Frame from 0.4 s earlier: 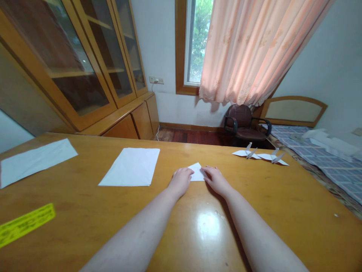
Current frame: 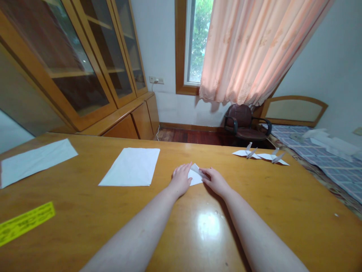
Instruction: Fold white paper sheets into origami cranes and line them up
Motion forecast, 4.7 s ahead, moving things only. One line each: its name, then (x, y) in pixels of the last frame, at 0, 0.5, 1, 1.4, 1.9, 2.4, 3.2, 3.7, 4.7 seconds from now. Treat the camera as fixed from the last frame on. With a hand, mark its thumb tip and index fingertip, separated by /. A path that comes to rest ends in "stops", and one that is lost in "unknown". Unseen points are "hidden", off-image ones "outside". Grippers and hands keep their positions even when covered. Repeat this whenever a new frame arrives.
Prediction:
left hand: (191, 178)/(192, 164) (192, 179)/(196, 170) (193, 179)/(196, 175) (193, 179)/(194, 176) (195, 184)/(197, 172) (195, 183)/(189, 169) (196, 182)/(199, 177) (198, 187)/(200, 176) (199, 187)/(200, 176)
right hand: (204, 180)/(199, 171) (203, 178)/(200, 178) (202, 181)/(199, 181) (201, 181)/(196, 173) (198, 187)/(195, 175) (193, 193)/(200, 178) (199, 182)/(200, 185) (202, 179)/(199, 172) (204, 179)/(205, 174)

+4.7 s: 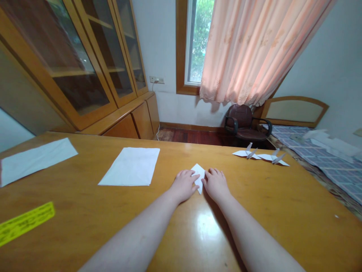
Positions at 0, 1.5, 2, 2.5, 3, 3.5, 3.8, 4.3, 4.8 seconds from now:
partly folded white origami paper: (199, 177) (196, 182) (196, 186) (196, 188) (196, 186) (196, 187) (196, 186) stops
left hand: (198, 187)/(200, 176) (192, 175)/(192, 169) (193, 178)/(193, 178) (191, 178)/(193, 179) (194, 182)/(194, 180) (198, 188)/(196, 179) (200, 197)/(195, 179) (202, 199)/(195, 179) (198, 192)/(189, 176)
right hand: (203, 179)/(205, 174) (200, 178)/(200, 175) (200, 178)/(200, 180) (203, 179)/(200, 181) (205, 179)/(200, 181) (198, 183)/(194, 181) (200, 190)/(194, 178) (207, 187)/(203, 177) (206, 183)/(203, 180)

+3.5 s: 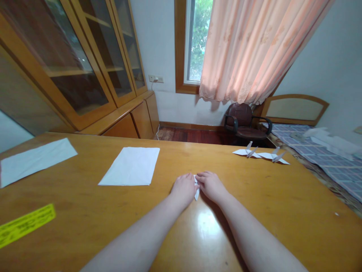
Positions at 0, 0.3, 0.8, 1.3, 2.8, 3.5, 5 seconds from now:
partly folded white origami paper: (196, 186) (197, 185) (198, 183) (196, 183) (195, 179) stops
left hand: (198, 187)/(196, 178) (201, 196)/(196, 178) (202, 198)/(195, 178) (198, 191)/(189, 175) (195, 181)/(192, 168) (194, 174)/(193, 172) (199, 187)/(197, 171)
right hand: (199, 182)/(194, 180) (200, 189)/(194, 177) (207, 186)/(203, 176) (206, 182)/(203, 179) (198, 182)/(196, 170) (197, 184)/(195, 170) (201, 179)/(194, 173)

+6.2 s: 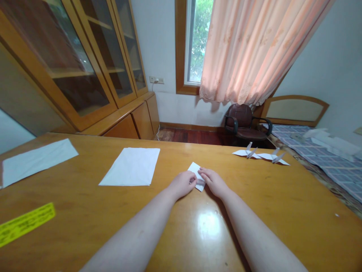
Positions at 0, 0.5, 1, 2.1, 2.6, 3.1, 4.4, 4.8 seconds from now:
partly folded white origami paper: (198, 177) (199, 178) (198, 187) (202, 185) (203, 184) (203, 181) (201, 181) (200, 182)
left hand: (196, 181)/(197, 184) (198, 182)/(197, 174) (192, 179)/(195, 175) (195, 179)/(201, 174) (195, 179)/(202, 173) (195, 178)/(202, 175) (195, 181)/(196, 176) (193, 178)/(194, 174)
right hand: (201, 175)/(197, 172) (202, 181)/(198, 173) (204, 178)/(199, 178) (207, 176)/(206, 172) (204, 176)/(206, 172) (203, 174)/(209, 166) (202, 175)/(204, 170) (202, 175)/(202, 175)

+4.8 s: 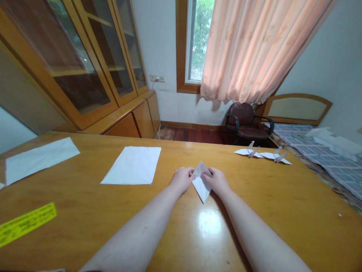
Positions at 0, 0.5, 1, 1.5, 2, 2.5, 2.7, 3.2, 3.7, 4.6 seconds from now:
partly folded white origami paper: (201, 181) (199, 177) (198, 177) (196, 176) (196, 178) (194, 176) (194, 175) (193, 174) (193, 177) (193, 184)
left hand: (194, 177)/(196, 173) (193, 176)/(192, 176) (194, 176)/(193, 175) (194, 176)/(192, 175) (194, 175)/(193, 175) (192, 173)/(189, 173) (192, 173)/(189, 173) (189, 173)/(184, 159) (190, 173)/(192, 171) (196, 177)/(198, 170)
right hand: (203, 174)/(203, 174) (206, 174)/(206, 174) (202, 175)/(199, 175) (201, 177)/(196, 176) (199, 181)/(196, 178) (197, 189)/(195, 178) (198, 191)/(195, 177) (199, 195)/(196, 176) (198, 197)/(195, 179) (200, 182)/(196, 182)

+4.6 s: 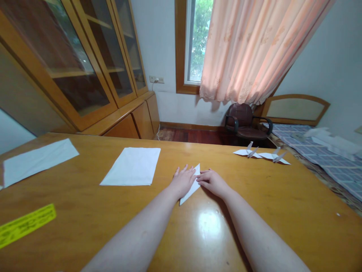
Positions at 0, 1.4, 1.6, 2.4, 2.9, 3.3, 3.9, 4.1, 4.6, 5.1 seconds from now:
partly folded white origami paper: (193, 185) (196, 180) (196, 181) (195, 182) (192, 181) (195, 176) (194, 176) (195, 174) stops
left hand: (195, 178)/(197, 170) (196, 182)/(199, 170) (196, 182)/(199, 170) (196, 181)/(197, 169) (188, 175)/(183, 164) (191, 175)/(187, 172) (191, 171)/(190, 171) (191, 169)/(190, 168) (195, 170)/(193, 170) (197, 173)/(194, 163)
right hand: (199, 183)/(195, 183) (201, 173)/(201, 165) (199, 174)/(199, 167) (199, 178)/(197, 166) (197, 183)/(197, 167) (199, 180)/(201, 166) (201, 177)/(203, 169) (203, 174)/(204, 170) (200, 175)/(200, 169) (201, 175)/(200, 171)

